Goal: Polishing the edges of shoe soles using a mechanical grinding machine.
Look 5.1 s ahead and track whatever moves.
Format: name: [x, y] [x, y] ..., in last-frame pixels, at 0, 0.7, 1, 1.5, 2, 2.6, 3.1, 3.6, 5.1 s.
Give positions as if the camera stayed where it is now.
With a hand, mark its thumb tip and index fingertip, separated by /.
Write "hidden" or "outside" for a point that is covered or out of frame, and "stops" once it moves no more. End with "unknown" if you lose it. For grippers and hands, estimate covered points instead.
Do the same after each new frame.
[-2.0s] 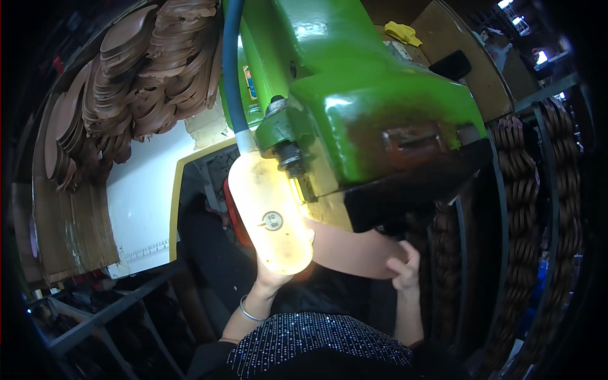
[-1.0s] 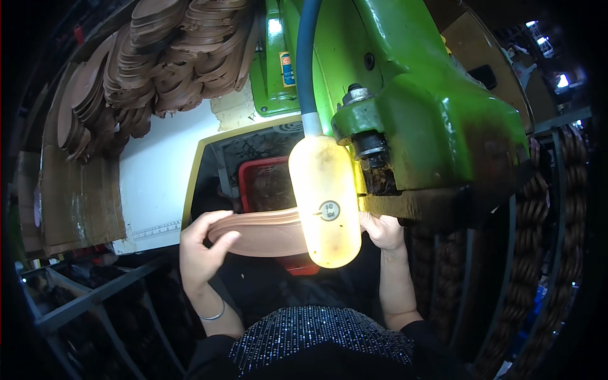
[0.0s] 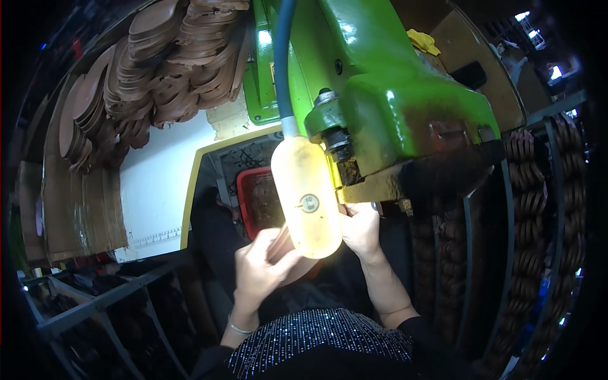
stack of brown shoe soles: [296, 260] [344, 251] [367, 243] [334, 232] [377, 224] [301, 235] [323, 218] [371, 203] hidden
left hand: [300, 245]/[285, 238] [326, 226]/[318, 214] [323, 229]/[319, 208] [274, 234]/[265, 212] [319, 221]/[314, 209] [227, 256]/[219, 241] [253, 239]/[243, 226] [325, 237]/[318, 220] [128, 243]/[94, 229]
right hand: [317, 214]/[327, 194] [360, 278]/[359, 268] [409, 238]/[411, 231] [387, 209]/[392, 199] [432, 204]/[431, 197] [343, 216]/[346, 203] [372, 212]/[376, 199] [404, 211]/[416, 195] [347, 259]/[346, 254]

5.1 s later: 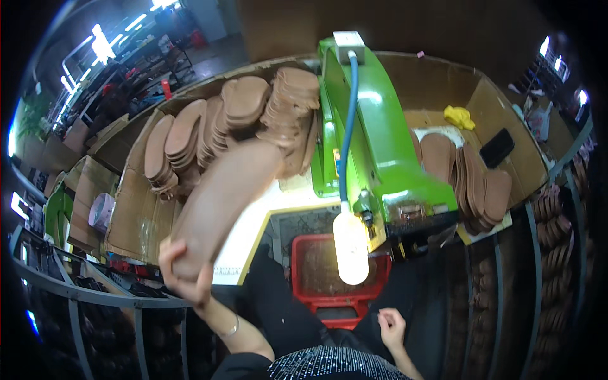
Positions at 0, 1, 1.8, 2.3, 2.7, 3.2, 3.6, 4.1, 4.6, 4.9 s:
stack of brown shoe soles: [222, 201] [392, 304] [396, 286] [389, 286] [340, 291] [349, 310] [372, 297] [370, 296] [370, 294] [372, 290]
left hand: [212, 258]/[185, 240] [367, 286]/[364, 267] [343, 284]/[339, 269] [343, 277]/[341, 264] [302, 289]/[304, 280] [348, 289]/[348, 276] [364, 275]/[366, 267] [346, 278]/[347, 270] [361, 275]/[363, 265] [355, 267]/[360, 257]
right hand: [381, 317]/[381, 312] [420, 324]/[428, 307] [433, 280]/[437, 260] [441, 269]/[448, 251] [413, 272]/[421, 250] [366, 269]/[374, 251] [380, 296]/[387, 275] [396, 266]/[405, 251] [384, 273]/[393, 266] [396, 264]/[403, 254]

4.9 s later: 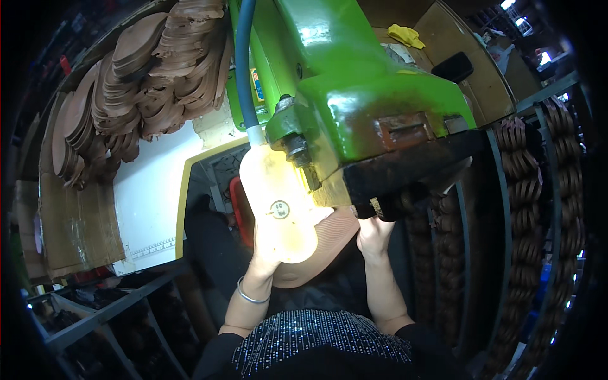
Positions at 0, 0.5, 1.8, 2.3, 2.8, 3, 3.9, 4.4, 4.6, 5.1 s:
stack of brown shoe soles: [328, 239] [331, 233] [318, 243] [361, 262] [334, 236] [330, 231] [320, 232] [319, 251] [319, 252] [340, 242]
left hand: [300, 215]/[304, 200] [308, 227]/[299, 206] [304, 225]/[294, 198] [304, 238]/[298, 225] [291, 227]/[291, 214] [262, 226]/[260, 211] [270, 224]/[251, 209] [295, 260]/[284, 249] [304, 244]/[296, 227] [296, 232]/[279, 213]
right hand: [352, 203]/[358, 188] [361, 195]/[369, 195] [318, 245]/[326, 219] [389, 266]/[392, 253] [417, 175]/[415, 163] [400, 184]/[395, 168] [354, 203]/[362, 183] [308, 214]/[319, 192] [310, 217]/[326, 194] [329, 217]/[337, 189]

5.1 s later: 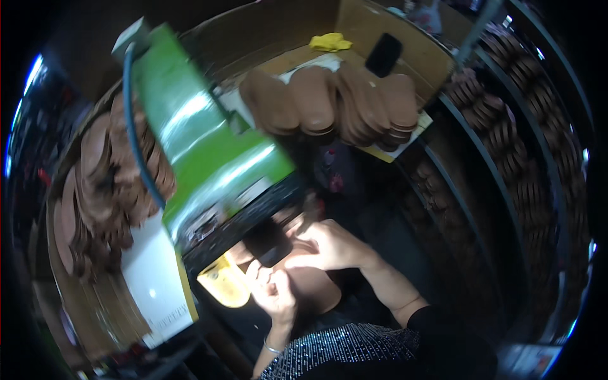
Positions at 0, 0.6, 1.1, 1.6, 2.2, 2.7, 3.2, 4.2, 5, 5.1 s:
stack of brown shoe soles: [306, 275] [331, 85] [305, 85] stops
stack of brown shoe soles: [134, 101] [134, 101] [101, 164] [290, 288] [332, 270] [318, 261] [267, 284] [261, 286] [291, 292] [297, 288]
left hand: [279, 272]/[260, 260] [149, 158]/[132, 153] [112, 213]/[96, 203] [262, 303]/[246, 271] [299, 253]/[293, 243] [279, 269]/[271, 256] [230, 298]/[226, 287] [226, 295]/[217, 289] [279, 311]/[272, 294] [291, 280]/[282, 264]
right hand: [298, 253]/[297, 226] [331, 117]/[350, 102] [319, 214]/[324, 199] [334, 275]/[329, 246] [368, 294]/[362, 268] [380, 182]/[376, 167] [351, 218]/[331, 205] [320, 231]/[320, 209] [286, 250]/[283, 236] [290, 246]/[291, 228]

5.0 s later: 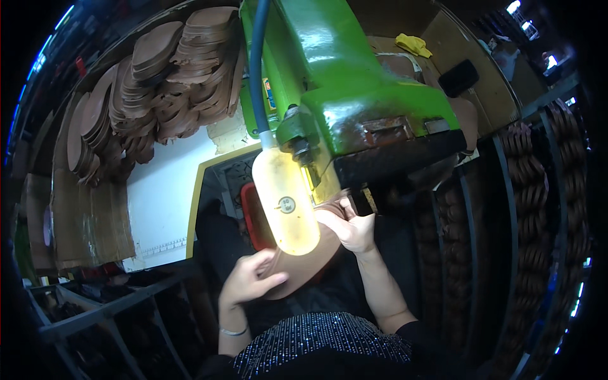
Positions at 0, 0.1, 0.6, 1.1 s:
stack of brown shoe soles: [306, 260] [314, 258] [345, 248] [352, 235]
left hand: [283, 277]/[281, 257] [308, 249]/[304, 230] [316, 233]/[309, 211] [333, 225]/[324, 213]
right hand: [318, 216]/[321, 200] [323, 213]/[331, 196] [371, 283]/[370, 275] [369, 265]/[370, 248]

